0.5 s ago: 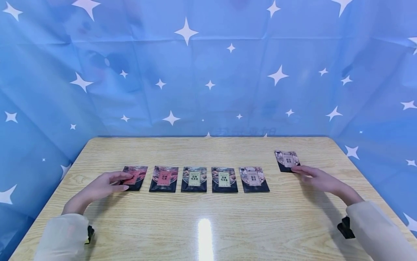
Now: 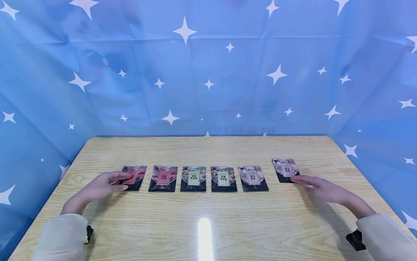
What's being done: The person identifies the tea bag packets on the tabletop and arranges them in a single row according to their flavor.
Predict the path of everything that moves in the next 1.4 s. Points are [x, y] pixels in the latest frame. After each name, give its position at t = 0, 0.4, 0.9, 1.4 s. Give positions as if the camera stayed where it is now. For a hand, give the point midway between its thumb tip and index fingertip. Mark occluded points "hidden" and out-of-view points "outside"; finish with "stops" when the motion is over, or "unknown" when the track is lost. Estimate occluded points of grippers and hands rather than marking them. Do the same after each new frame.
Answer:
right hand: [301, 183] [302, 177] [295, 170] [293, 174]

